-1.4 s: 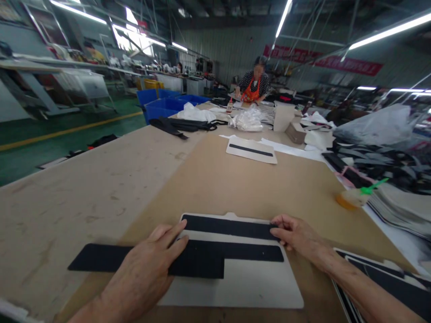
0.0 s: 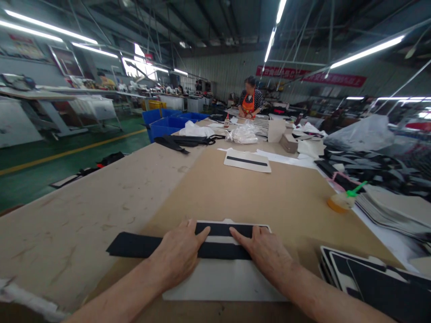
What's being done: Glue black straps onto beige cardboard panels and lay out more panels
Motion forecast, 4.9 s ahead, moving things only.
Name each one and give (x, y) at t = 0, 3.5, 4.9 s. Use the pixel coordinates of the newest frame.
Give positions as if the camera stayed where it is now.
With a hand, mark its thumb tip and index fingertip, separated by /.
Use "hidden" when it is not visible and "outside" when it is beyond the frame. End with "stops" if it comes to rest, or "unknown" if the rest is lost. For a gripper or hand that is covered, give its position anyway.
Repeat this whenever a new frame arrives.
bundle of black straps: (165, 249) (136, 293) outside
black strap: (226, 231) (384, 277) (384, 277)
beige cardboard panel: (248, 161) (235, 241) (213, 296)
left hand: (192, 249)/(209, 227) (154, 301)/(182, 282) (212, 304)/(227, 317)
right hand: (258, 242)/(232, 229) (272, 254)/(268, 253) (248, 305)/(247, 260)

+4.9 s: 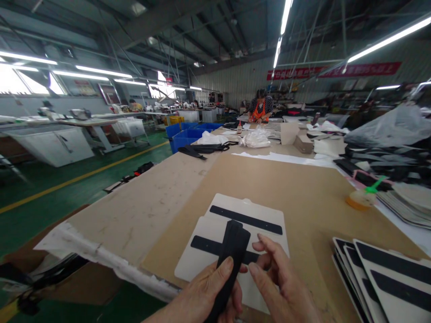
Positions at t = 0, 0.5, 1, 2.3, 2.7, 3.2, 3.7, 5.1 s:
bundle of black straps: (226, 274) (225, 278) (200, 306) (181, 256) (181, 254) (175, 253) stops
black strap: hidden (246, 254) (304, 255) (243, 243) (245, 235) (238, 234) stops
left hand: (231, 256)/(243, 276) (229, 256)/(246, 286) outside (191, 253)/(202, 243) (192, 252)/(202, 244) (184, 253)/(204, 241) (184, 252)/(203, 242) (180, 256)/(203, 241)
right hand: (257, 261)/(257, 236) (256, 265)/(253, 247) (307, 225)/(300, 226) (210, 226)/(205, 230) (228, 238)/(220, 221) (276, 242)/(278, 245) (277, 243)/(278, 243) (278, 239)/(280, 242)

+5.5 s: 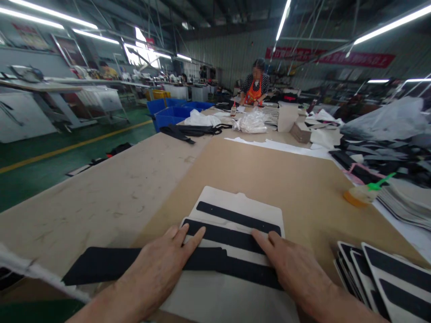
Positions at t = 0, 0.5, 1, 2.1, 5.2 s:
bundle of black straps: (148, 263) (144, 266) (139, 270) (145, 281) (127, 246)
beige cardboard panel: (229, 274) (229, 274) (233, 287) (226, 284) outside
black strap: (230, 237) (222, 236) (234, 245) (234, 245) hidden
right hand: (281, 254)/(252, 236) (271, 260)/(249, 237) (316, 292)/(286, 257) unknown

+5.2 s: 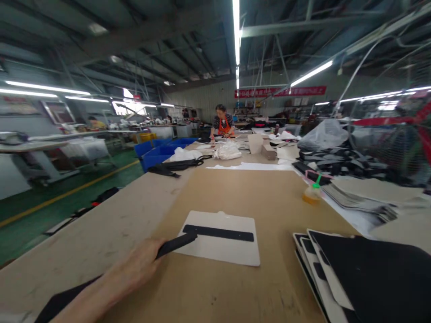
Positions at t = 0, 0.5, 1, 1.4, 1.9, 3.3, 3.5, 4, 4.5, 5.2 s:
bundle of black straps: (125, 269) (156, 257) (164, 314) (181, 309) (184, 315) (151, 289) (151, 290) (144, 291) (145, 289) (148, 276)
beige cardboard panel: (219, 237) (220, 241) (216, 280) stops
black strap: hidden hidden hidden hidden (220, 277) (222, 251) (221, 250) (225, 250) (222, 249) (215, 249)
left hand: (164, 255)/(172, 250) (176, 249)/(186, 239) (179, 280)/(195, 298) (189, 278)/(207, 296) (198, 293)/(208, 318) (164, 283)/(179, 268) (165, 281)/(179, 268) (160, 283)/(180, 267) (159, 283)/(180, 265) (169, 265)/(191, 246)

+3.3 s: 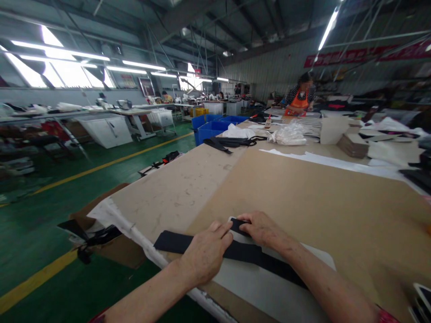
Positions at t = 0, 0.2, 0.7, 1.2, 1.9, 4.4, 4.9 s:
bundle of black straps: (207, 248) (207, 248) (202, 246) (202, 245) (206, 237) hidden hidden
beige cardboard panel: (269, 274) (269, 274) (269, 274) (269, 274) (269, 274) outside outside
black strap: (273, 242) (271, 241) (275, 243) (271, 239) (264, 236) outside outside
left hand: (219, 248)/(231, 241) (219, 247)/(231, 241) (215, 246)/(231, 240) (214, 245)/(232, 238) (225, 236)/(245, 225) unknown
right hand: (241, 228)/(233, 225) (247, 231)/(239, 224) (315, 251)/(307, 246) (313, 246)/(310, 246) (317, 254)/(293, 241) unknown

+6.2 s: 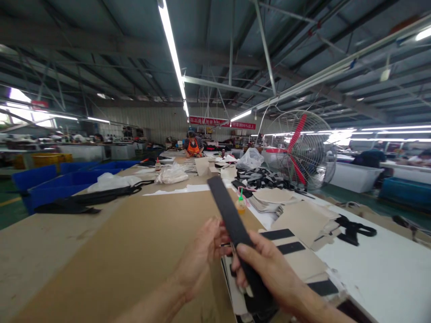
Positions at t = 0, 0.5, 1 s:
bundle of black straps: (239, 242) (249, 186) (242, 188)
right hand: (236, 242)/(233, 244) (247, 186)/(247, 187) (291, 219)/(292, 225)

